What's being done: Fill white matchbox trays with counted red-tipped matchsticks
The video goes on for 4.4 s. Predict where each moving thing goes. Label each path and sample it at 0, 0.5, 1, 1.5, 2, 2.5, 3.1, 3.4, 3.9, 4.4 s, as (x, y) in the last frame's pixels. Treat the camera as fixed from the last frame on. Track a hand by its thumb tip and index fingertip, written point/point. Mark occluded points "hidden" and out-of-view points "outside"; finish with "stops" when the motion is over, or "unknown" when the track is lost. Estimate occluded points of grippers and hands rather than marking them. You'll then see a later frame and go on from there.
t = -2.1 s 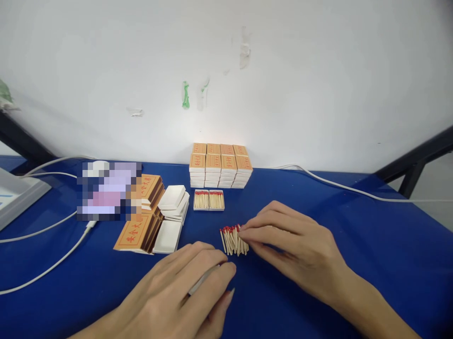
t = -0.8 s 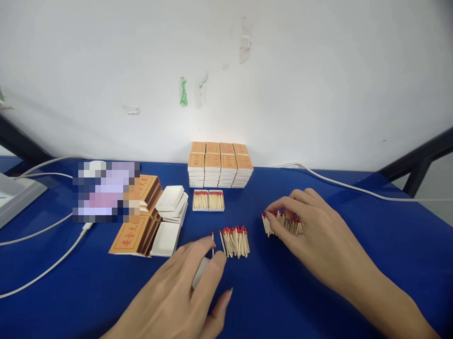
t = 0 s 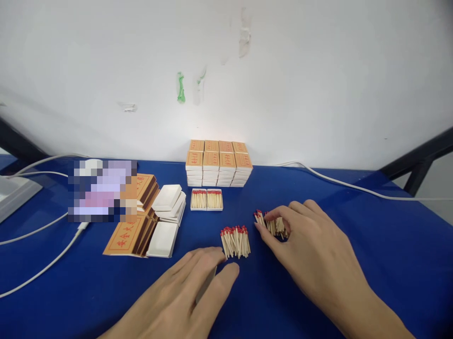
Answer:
red-tipped matchstick: (260, 220) (257, 223) (256, 223) (245, 237) hidden hidden hidden hidden hidden hidden
red-tipped matchstick: hidden hidden hidden hidden (255, 224) (258, 224) (256, 228) (256, 226) (245, 242) (250, 238)
left hand: (245, 336)/(236, 270) (244, 327)/(237, 263) (243, 324)/(238, 264) (245, 325)/(241, 263) (240, 321)/(236, 262) (244, 323)/(238, 263) (237, 325)/(235, 263) stops
right hand: (262, 218)/(271, 228) (260, 219)/(273, 233) (256, 222)/(268, 237) (243, 230)/(253, 252) (261, 223)/(266, 231) (269, 227)/(269, 234) (265, 231)/(265, 239) (258, 229)/(263, 241) (246, 236)/(256, 255) (252, 233)/(262, 252)

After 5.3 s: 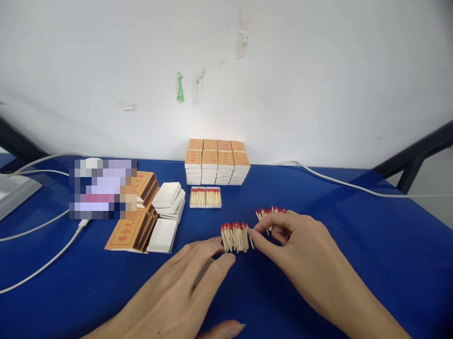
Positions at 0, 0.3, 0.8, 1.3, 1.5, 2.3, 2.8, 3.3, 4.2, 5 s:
red-tipped matchstick: hidden (258, 217) (256, 221) (260, 216) (249, 224) (243, 228) (244, 229) (242, 226) (240, 223) (239, 223)
right hand: (253, 229)/(257, 243) (257, 216)/(261, 229) (264, 220)/(266, 228) (260, 217)/(265, 229) (249, 223)/(258, 242) (247, 226)/(256, 243) (248, 218)/(258, 239) (242, 211)/(247, 224) (264, 227)/(266, 237) (238, 213)/(239, 219)

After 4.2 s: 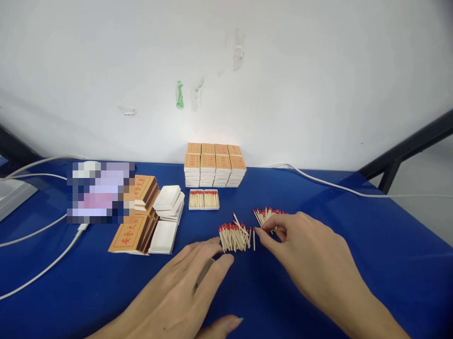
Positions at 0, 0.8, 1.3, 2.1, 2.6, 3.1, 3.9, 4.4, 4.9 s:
left hand: (233, 309)/(232, 259) (239, 312)/(233, 260) (237, 308)/(234, 256) (233, 310)/(235, 259) (238, 311)/(236, 262) (236, 324)/(237, 265) (243, 334)/(239, 290) (220, 293)/(224, 273) (198, 298)/(223, 263)
right hand: (260, 227)/(263, 236) (237, 214)/(238, 220) (242, 220)/(247, 231) (246, 227)/(251, 238) (253, 241)/(258, 256) (253, 229)/(256, 243) (228, 231)/(241, 235) (233, 238)/(232, 238) (239, 238)/(234, 239)

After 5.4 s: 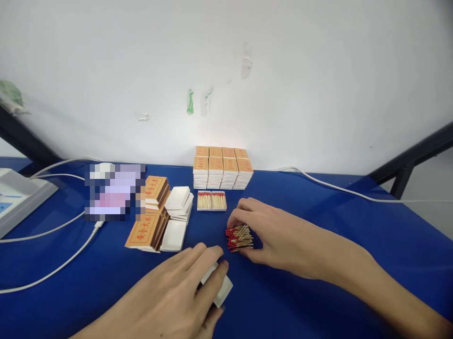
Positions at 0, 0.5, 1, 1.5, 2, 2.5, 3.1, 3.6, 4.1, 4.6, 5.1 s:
white matchbox tray: (217, 284) (223, 291) (224, 280) (228, 275) (225, 276) (228, 275) (227, 269) (228, 264) (236, 276) (239, 279) (236, 276)
bunch of red-tipped matchsticks: (239, 238) (241, 237) (242, 230) (228, 269) (223, 275) (227, 273) (227, 267) (228, 262) (236, 276) (239, 279) (235, 275)
left hand: (212, 295)/(228, 266) (205, 299)/(231, 266) (212, 287)/(231, 253) (213, 280)/(223, 248) (214, 279)/(221, 247) (213, 281)/(223, 269) (212, 286)/(227, 260) (218, 278)/(226, 236) (215, 291)/(235, 258) (222, 292)/(238, 275) (219, 283)/(234, 263)
right hand: (248, 246)/(237, 238) (234, 241)/(234, 241) (245, 225)/(236, 233) (240, 267)/(226, 280) (233, 270)/(221, 287) (238, 266)/(231, 272) (233, 264)/(231, 269) (231, 265)/(231, 260) (234, 264)/(233, 260) (244, 215)/(241, 214) (240, 227)/(242, 234)

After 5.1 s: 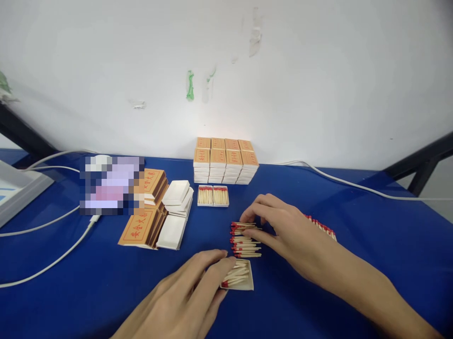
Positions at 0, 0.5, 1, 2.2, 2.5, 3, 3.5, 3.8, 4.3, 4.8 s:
small bunch of red-tipped matchsticks: (243, 227) (243, 224) (235, 263) (232, 267) (231, 266) (231, 266) (229, 268) (229, 266) (232, 267) (234, 270)
left hand: (219, 285)/(235, 263) (220, 282)/(233, 258) (215, 280)/(219, 237) (211, 286)/(227, 249) (212, 285)/(226, 247) (212, 282)/(225, 245) (208, 286)/(225, 244) (210, 284)/(225, 243) (209, 284)/(224, 243) (204, 281)/(224, 241)
right hand: (242, 225)/(244, 231) (244, 217)/(246, 229) (241, 270)/(234, 272) (246, 269)/(248, 271) (241, 265)/(244, 272) (238, 247)/(236, 262) (228, 268)/(235, 272) (234, 270)/(237, 269) (252, 284)/(257, 287) (236, 295)/(232, 264)

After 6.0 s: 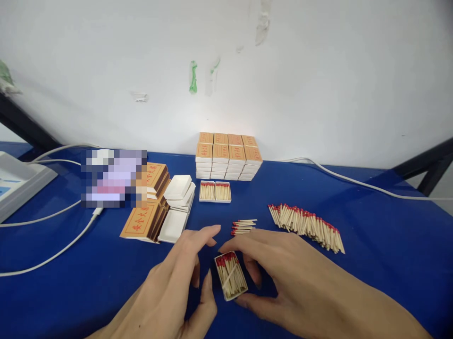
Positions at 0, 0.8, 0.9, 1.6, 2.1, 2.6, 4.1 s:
white matchbox tray: (231, 276) (230, 275) (230, 275) (235, 268) (237, 269) (236, 269) (235, 265)
bunch of red-tipped matchsticks: (231, 276) (230, 275) (230, 275) (229, 269) (234, 270) (236, 269) (235, 266)
small bunch of red-tipped matchsticks: (232, 274) (231, 273) (231, 273) (229, 266) (234, 266) stops
left hand: (201, 271)/(221, 227) (207, 281)/(224, 228) (208, 283)/(224, 229) (209, 281)/(227, 231) (210, 278)/(226, 230) (209, 280)/(229, 233) (207, 277)/(225, 230)
right hand: (244, 286)/(236, 277) (233, 256)/(236, 263) (230, 257)/(235, 263) (229, 272)/(236, 279) (233, 265)/(238, 276) (254, 217)/(249, 219) (243, 249)/(245, 262)

